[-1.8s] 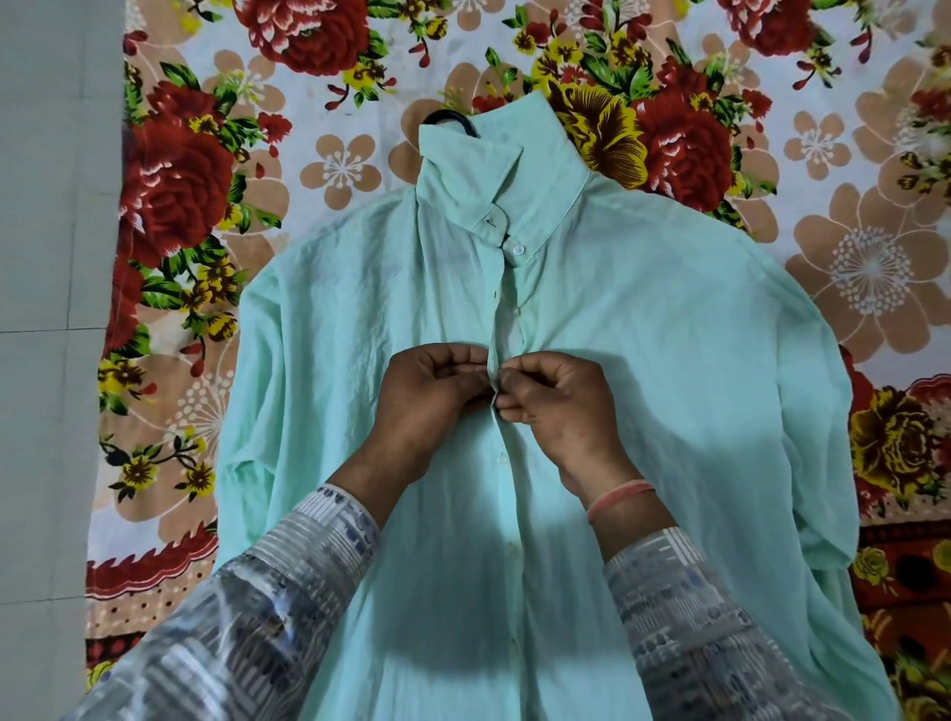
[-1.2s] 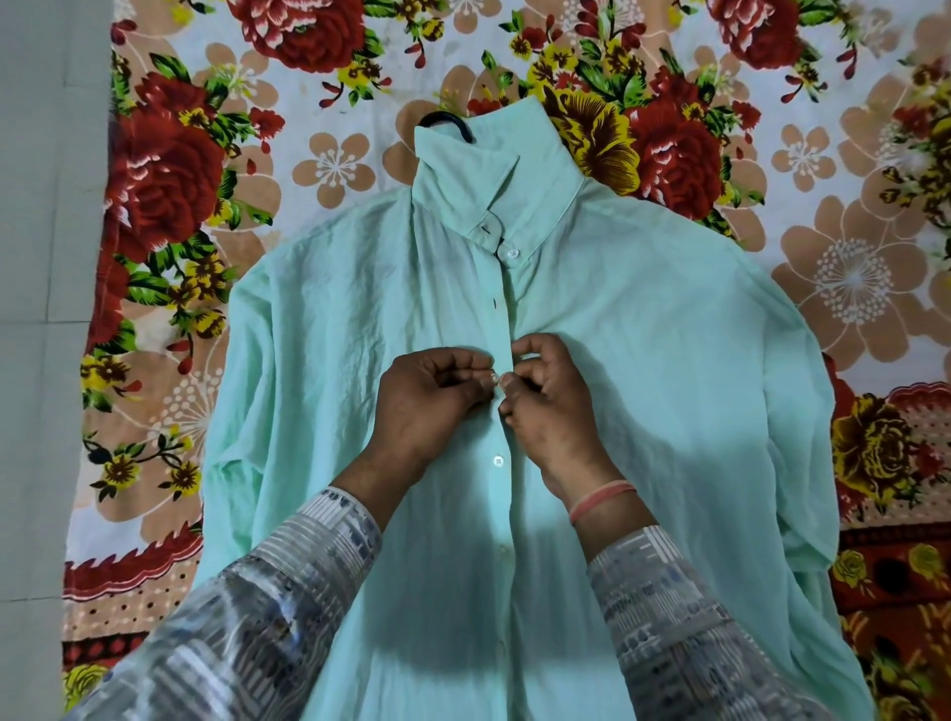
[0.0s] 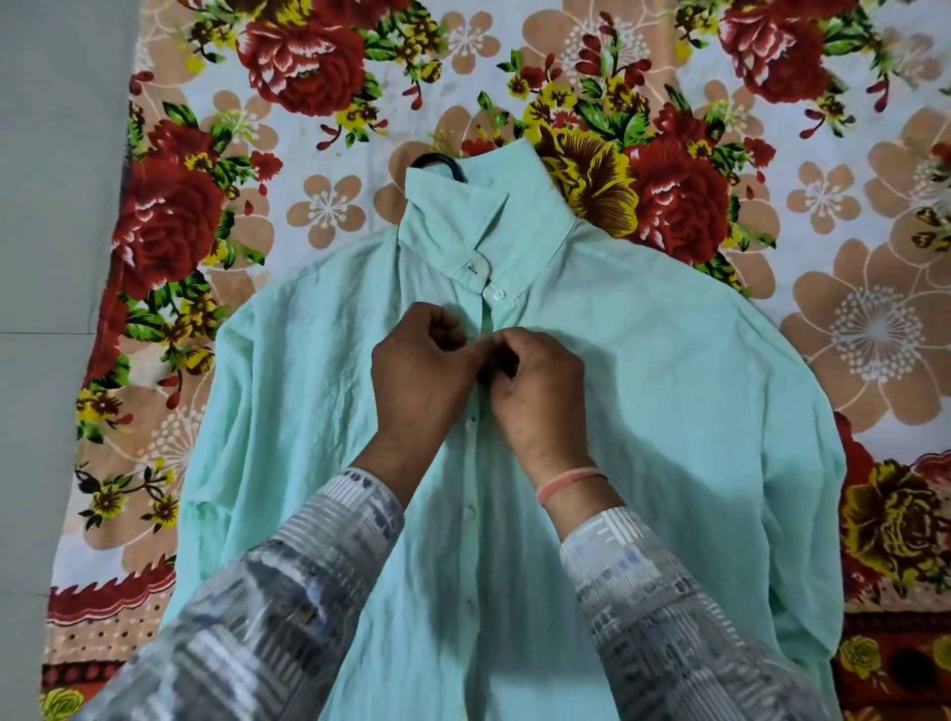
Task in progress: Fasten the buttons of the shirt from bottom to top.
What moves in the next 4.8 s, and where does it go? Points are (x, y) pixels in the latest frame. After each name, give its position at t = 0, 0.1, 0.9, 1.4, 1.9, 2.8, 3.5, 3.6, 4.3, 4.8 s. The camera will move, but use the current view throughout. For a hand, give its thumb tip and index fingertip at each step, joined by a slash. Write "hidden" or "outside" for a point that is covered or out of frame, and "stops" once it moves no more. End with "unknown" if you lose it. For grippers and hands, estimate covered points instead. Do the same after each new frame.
mint green button-up shirt: (490, 520) (491, 522) (480, 508) (476, 511) (482, 505) (487, 480) (484, 478) (484, 477) (483, 481) (482, 490)
left hand: (497, 333)/(462, 330) (482, 336)/(462, 332) (435, 343)/(442, 325) (460, 353)/(451, 331) (458, 322)/(448, 314) (447, 271)/(445, 254) (449, 296)/(446, 274) (443, 288)/(445, 271) (467, 299)/(450, 269) (466, 297)/(453, 278)
right hand: (496, 366)/(487, 349) (488, 359)/(481, 345) (473, 335)/(465, 330) (464, 336)/(470, 319) (494, 308)/(488, 306) (480, 255)/(482, 258) (476, 280)/(467, 270) (475, 274)/(465, 268) (472, 275)/(467, 270) (487, 279)/(488, 255)

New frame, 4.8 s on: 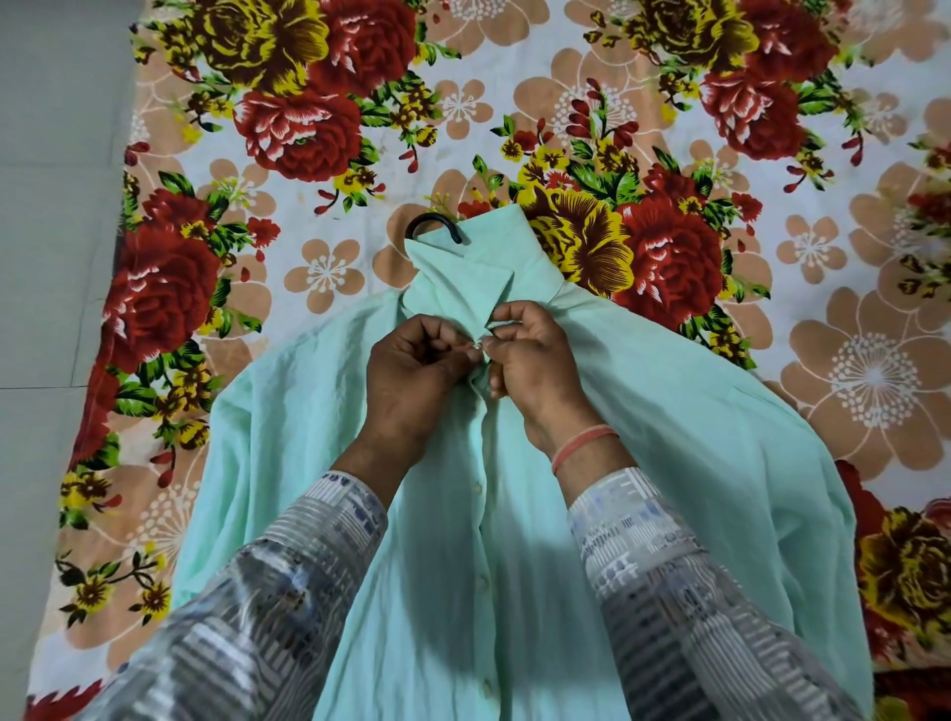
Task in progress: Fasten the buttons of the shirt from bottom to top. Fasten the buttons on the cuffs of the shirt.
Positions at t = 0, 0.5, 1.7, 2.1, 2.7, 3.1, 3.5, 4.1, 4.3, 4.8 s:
mint green button-up shirt: (498, 572) (499, 592) outside outside outside outside outside outside outside outside
left hand: (473, 366)/(460, 350) (475, 395)/(470, 380) outside outside outside outside outside outside outside outside
right hand: (493, 345)/(494, 323) (527, 365)/(523, 358) outside outside outside outside outside outside outside outside

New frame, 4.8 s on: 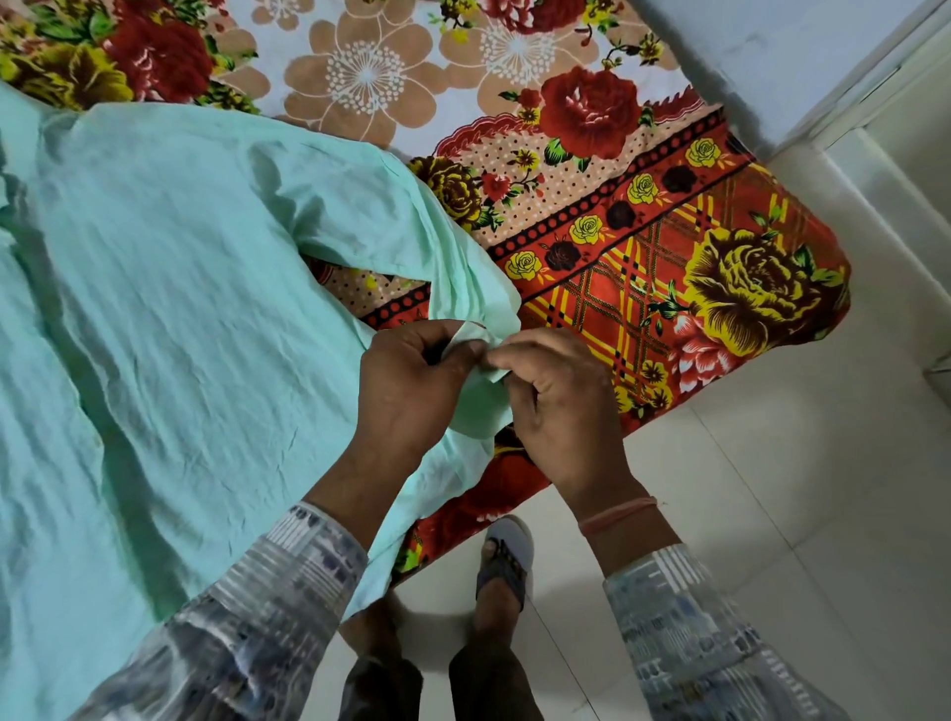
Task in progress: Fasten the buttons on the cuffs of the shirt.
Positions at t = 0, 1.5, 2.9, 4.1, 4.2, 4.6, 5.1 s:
mint green button-up shirt: (122, 416) (125, 421) (130, 426) (252, 345) (252, 345) (222, 361) (178, 383)
left hand: (473, 341)/(482, 331) (469, 377)/(465, 345) (455, 439)/(483, 442) outside outside outside outside
right hand: (521, 371)/(499, 355) (501, 377)/(480, 359) (555, 420)/(543, 379) (1, 690)/outside outside outside outside

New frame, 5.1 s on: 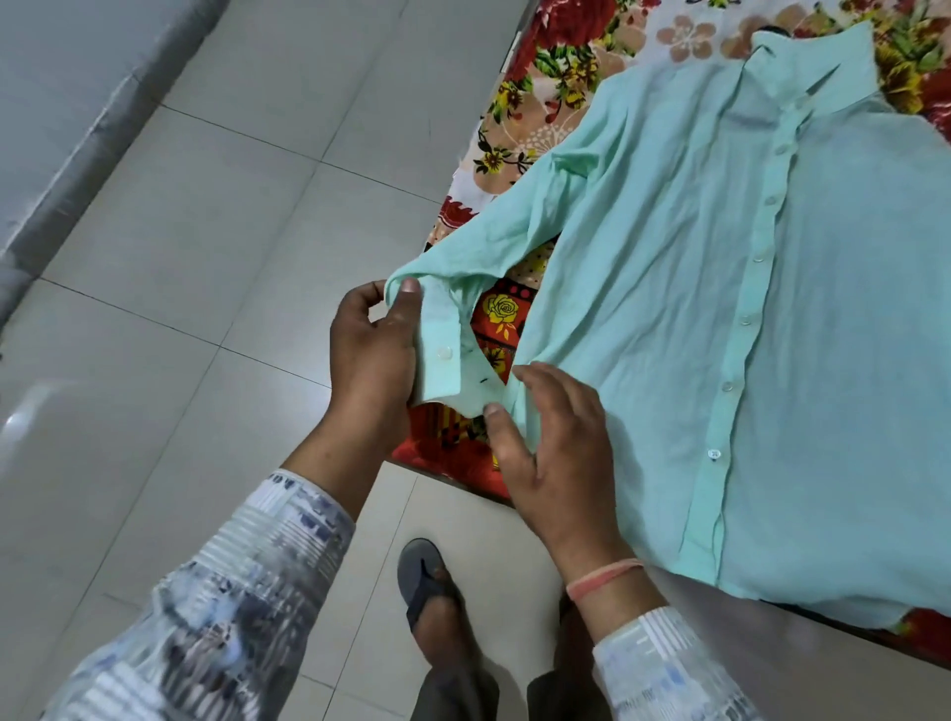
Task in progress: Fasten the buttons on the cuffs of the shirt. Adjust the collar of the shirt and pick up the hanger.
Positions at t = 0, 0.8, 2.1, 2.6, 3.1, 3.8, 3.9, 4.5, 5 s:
mint green button-up shirt: (758, 320) (754, 319) (743, 314) (744, 322) (732, 333) (732, 333) (732, 333) (725, 294) (734, 266)
black plastic hanger: (774, 30) (774, 30) (774, 30) (774, 30) (774, 30) (774, 30) (774, 30) (774, 30) (833, 22)
left hand: (409, 284)/(408, 291) (435, 379)/(416, 338) (428, 413)/(413, 368) (430, 407)/(411, 363) (411, 350)/(387, 319) (789, 116)/(779, 85) (850, 91)/(839, 61) (828, 32)/(778, 39) (848, 2)/(833, 5)
right hand: (494, 407)/(513, 370) (488, 377)/(489, 374) (450, 404)/(461, 389) (451, 413)/(437, 393) (498, 380)/(491, 356) (854, 109)/(860, 80) (911, 82)/(917, 55) (846, 37)/(847, 29) (883, 10)/(901, 23)

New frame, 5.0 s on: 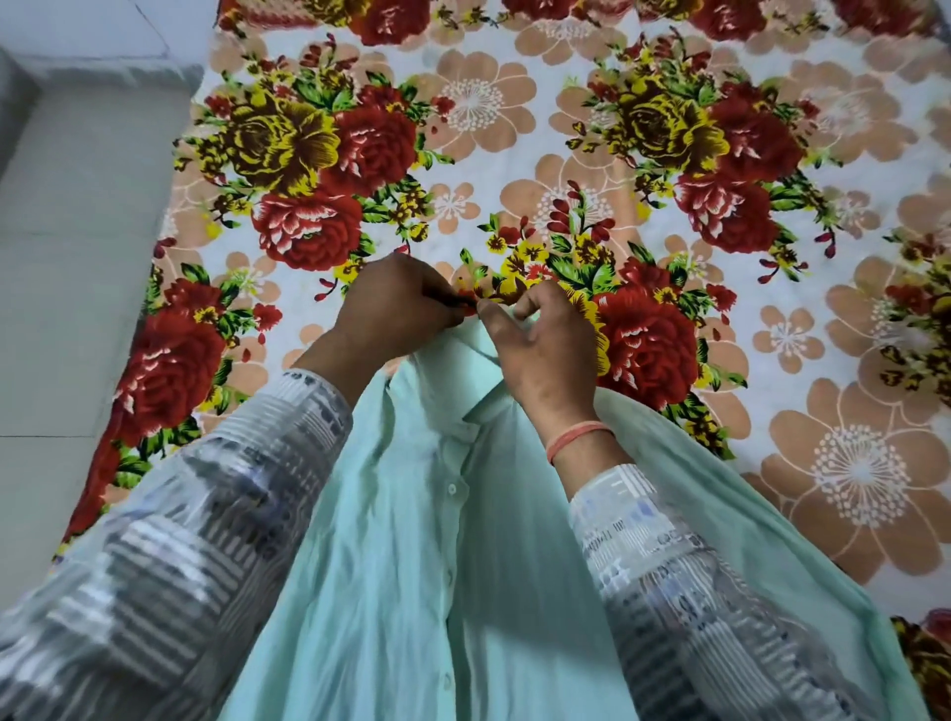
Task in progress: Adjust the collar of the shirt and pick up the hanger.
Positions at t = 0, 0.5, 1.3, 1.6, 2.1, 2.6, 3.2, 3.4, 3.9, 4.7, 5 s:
mint green button-up shirt: (468, 602) (479, 592) (474, 577) (479, 592) (478, 589) (476, 593) (478, 616) (478, 616) (479, 574) (477, 562) (462, 581)
black plastic hanger: (464, 302) (480, 290) (478, 339) (467, 363) (468, 368) (474, 380) (476, 380) (482, 355) (472, 314) (481, 300) (467, 264)
left hand: (460, 294)/(451, 290) (475, 339)/(440, 310) (400, 327)/(427, 322) (421, 333)/(425, 341) (420, 347)/(439, 370) (413, 359)/(422, 366) (431, 346)/(435, 325) (433, 334)/(440, 316) (456, 254)/(453, 242) (466, 223)/(477, 230) (439, 137)/(446, 164)
right hand: (492, 310)/(521, 312) (532, 313)/(529, 306) (547, 325)/(524, 319) (532, 343)/(528, 347) (512, 352)/(481, 350) (531, 355)/(520, 356) (496, 352)/(504, 346) (507, 332)/(511, 312) (552, 268)/(576, 267) (531, 330)/(545, 300) (535, 323)/(558, 254)

